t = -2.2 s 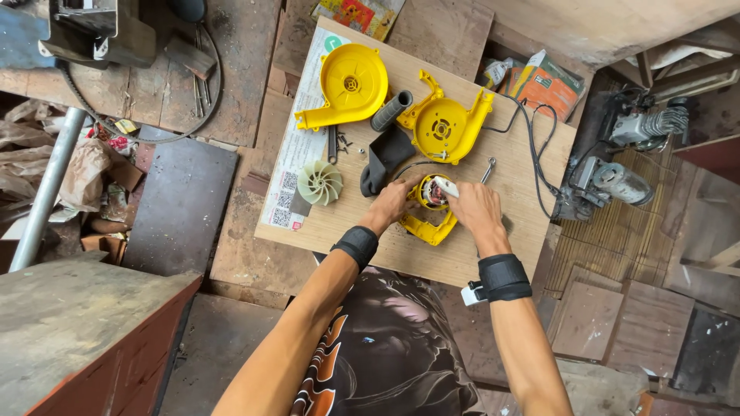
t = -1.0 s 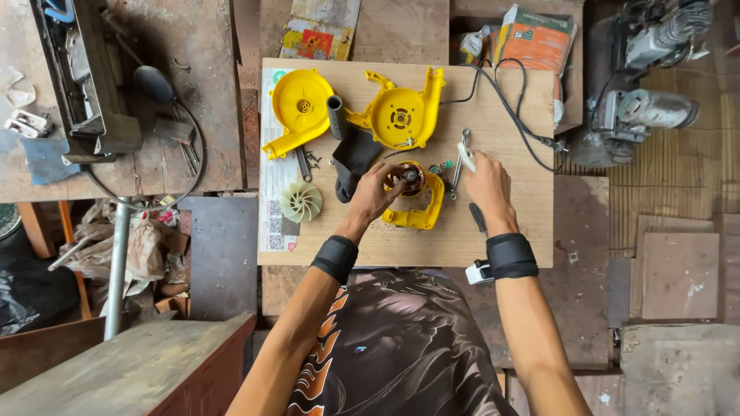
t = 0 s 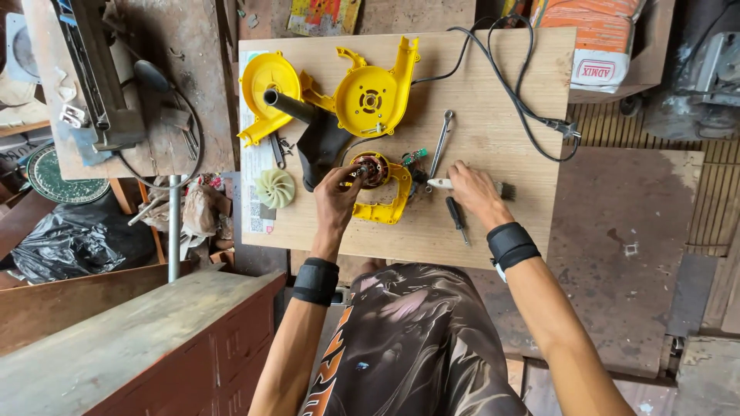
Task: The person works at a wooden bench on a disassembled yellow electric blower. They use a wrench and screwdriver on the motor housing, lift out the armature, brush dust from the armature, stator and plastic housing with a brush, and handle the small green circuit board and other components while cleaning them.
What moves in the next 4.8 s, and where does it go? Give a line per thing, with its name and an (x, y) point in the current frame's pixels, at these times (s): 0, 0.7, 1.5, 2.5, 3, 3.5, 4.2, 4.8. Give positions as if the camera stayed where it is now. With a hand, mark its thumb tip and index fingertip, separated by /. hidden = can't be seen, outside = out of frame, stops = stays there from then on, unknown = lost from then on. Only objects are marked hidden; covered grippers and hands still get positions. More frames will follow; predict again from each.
white-handled brush: (441, 184) (449, 177) (417, 211) (402, 218) (390, 216) (390, 218) (387, 222) (383, 224)
yellow motor housing with motor: (379, 187) (383, 190) (377, 219) (382, 210) stops
left hand: (364, 176)/(359, 163) (364, 178)/(363, 168) (363, 210)/(368, 191) (360, 198)/(368, 192) stops
right hand: (457, 187)/(455, 175) (454, 190)/(457, 178) (397, 206)/(400, 201) (385, 207)/(387, 203) (375, 202)/(378, 198) (376, 202)/(377, 200) (373, 205)/(378, 200) (371, 208)/(379, 200)

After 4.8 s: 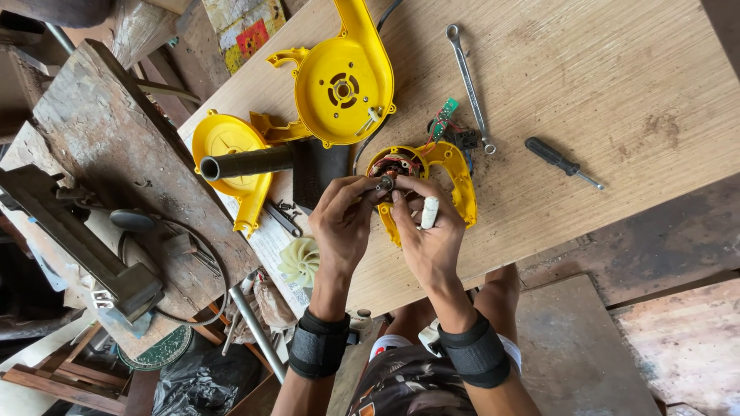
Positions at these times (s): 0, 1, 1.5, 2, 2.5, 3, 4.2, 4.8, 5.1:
white-handled brush: (429, 213) (414, 218) (406, 225) (407, 223) (472, 217) outside (527, 165) (435, 161) (427, 180)
yellow motor housing with motor: (416, 188) (400, 198) (386, 219) (387, 239) (404, 259) (412, 248) (410, 230) (409, 211) (407, 210)
left hand: (378, 192)/(375, 181) (375, 207)/(363, 186) (364, 219)/(355, 202) (365, 234)/(353, 212) (367, 238)/(362, 221) (375, 236)/(372, 221) (403, 232)/(366, 191) (406, 215)/(373, 175) (405, 213)/(374, 169)
right hand: (396, 198)/(399, 180) (384, 206)/(385, 186) (376, 219)/(376, 203) (386, 226)/(384, 212) (452, 234)/(448, 210) (720, 246)/(715, 213) (486, 154)/(492, 142) (411, 163)/(422, 162) (404, 172)/(416, 173)

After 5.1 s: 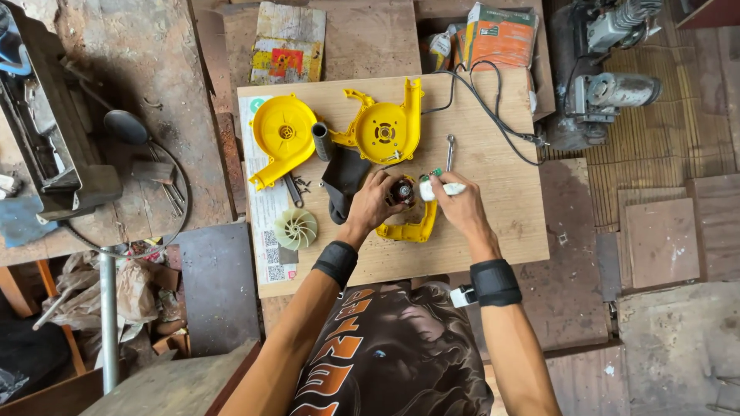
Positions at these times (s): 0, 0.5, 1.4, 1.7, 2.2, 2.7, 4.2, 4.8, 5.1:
white-handled brush: (441, 190) (442, 175) (460, 173) (453, 186) (470, 193) (467, 222) (467, 230) (454, 232) (463, 213)
yellow motor housing with motor: (407, 207) (415, 200) (415, 193) (416, 197) (415, 203) (415, 211) (410, 206) stops
left hand: (404, 209)/(399, 175) (408, 201)/(403, 170) (413, 196)/(393, 173) (413, 199)/(394, 177) (412, 204)/(396, 180) (411, 213)/(395, 187) (400, 212)/(396, 181) stops
right hand: (432, 180)/(433, 185) (437, 174)/(441, 169) (453, 174)/(456, 175) (445, 189)/(452, 191) (460, 193)/(466, 196) (460, 214)/(468, 219) (455, 231)/(470, 223) (445, 234)/(456, 225) (452, 214)/(465, 208)

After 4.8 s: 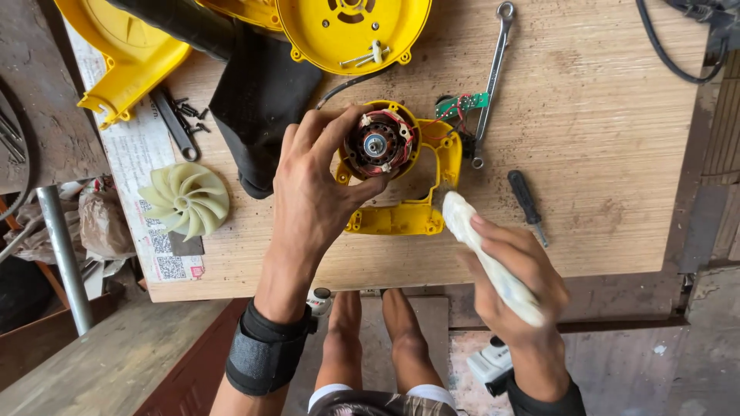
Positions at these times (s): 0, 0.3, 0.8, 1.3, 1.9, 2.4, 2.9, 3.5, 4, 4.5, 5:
white-handled brush: (488, 254) (519, 221) (489, 239) (498, 217) (526, 212) (532, 248) (467, 260) (485, 264) (416, 272) (460, 266) (421, 271)
right hand: (468, 250)/(496, 241) (490, 215)/(527, 214) (470, 235)/(494, 225) (475, 209)/(495, 200) (503, 212)/(527, 202) (510, 238)/(546, 230) (450, 260)/(468, 246) (468, 264)/(490, 250) (395, 275)/(421, 257) (438, 260)/(463, 256) (404, 275)/(426, 262)

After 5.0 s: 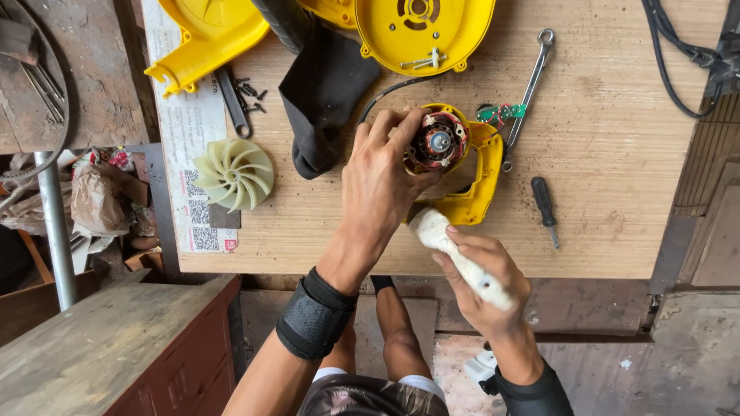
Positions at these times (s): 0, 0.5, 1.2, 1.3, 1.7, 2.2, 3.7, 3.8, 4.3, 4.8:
white-handled brush: (458, 254) (482, 253) (503, 249) (501, 258) (433, 229) (423, 229) (425, 224) (464, 224) (495, 230) (518, 210)
yellow motor housing with motor: (451, 162) (451, 163) (444, 173) (444, 173) (442, 171) (441, 174) (436, 157) (435, 164) (429, 166) (429, 167)
left hand: (431, 181)/(420, 109) (432, 186)/(420, 109) (406, 188)/(384, 126) (391, 210)/(373, 161) (412, 240)/(388, 185) (404, 242)/(391, 198) (406, 234)/(394, 194) (409, 232)/(394, 194) (410, 231)/(397, 209) (409, 231)/(400, 215)
right hand: (440, 258)/(465, 246) (466, 249)/(488, 244) (489, 253)/(529, 233) (484, 258)/(516, 234) (412, 240)/(425, 219) (402, 232)/(419, 218) (412, 222)/(427, 216) (446, 212)/(463, 212) (473, 219)/(502, 214) (505, 217)/(516, 201)

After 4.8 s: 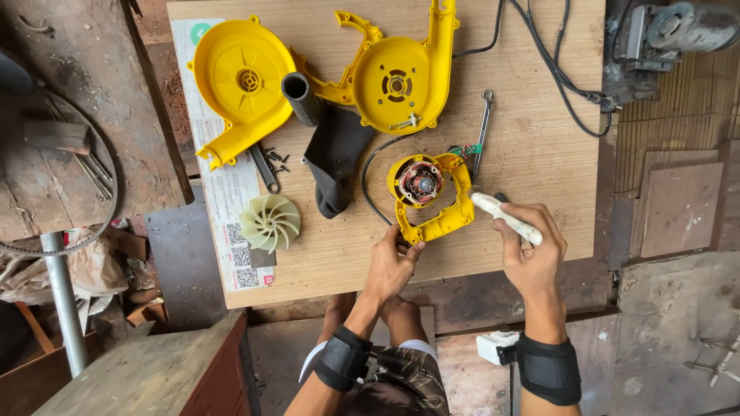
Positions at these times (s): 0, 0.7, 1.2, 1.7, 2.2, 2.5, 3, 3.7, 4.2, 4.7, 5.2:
white-handled brush: (503, 216) (498, 211) (511, 208) (520, 232) (505, 275) (495, 261) (521, 238) (488, 226) (553, 228) (461, 209) (498, 221)
yellow motor housing with motor: (429, 195) (428, 198) (431, 205) (429, 215) (423, 201) (417, 208) (412, 212) (427, 212) (446, 198) (449, 204) (438, 203)
small green circuit board with wired switch: (466, 150) (466, 150) (466, 150) (466, 150) (466, 150) (466, 150) (466, 150) (466, 150) (466, 150) (471, 166) (492, 180)
left hand: (422, 245)/(410, 235) (412, 229)/(410, 235) (411, 227)/(405, 234) (405, 233)/(397, 243) (402, 219)/(388, 216) (400, 225)/(376, 199) (395, 231)/(367, 204) (422, 222)/(405, 176) (458, 225)/(462, 197) (435, 211)/(440, 184) (431, 217)/(435, 196)
right hand: (495, 222)/(500, 210) (489, 206)/(500, 199) (501, 205)/(516, 205) (514, 229)/(528, 227) (509, 290)/(525, 282) (489, 267)/(508, 259) (515, 243)/(534, 236) (478, 230)/(496, 220) (534, 217)/(536, 215) (453, 208)/(454, 188) (484, 220)/(486, 202)

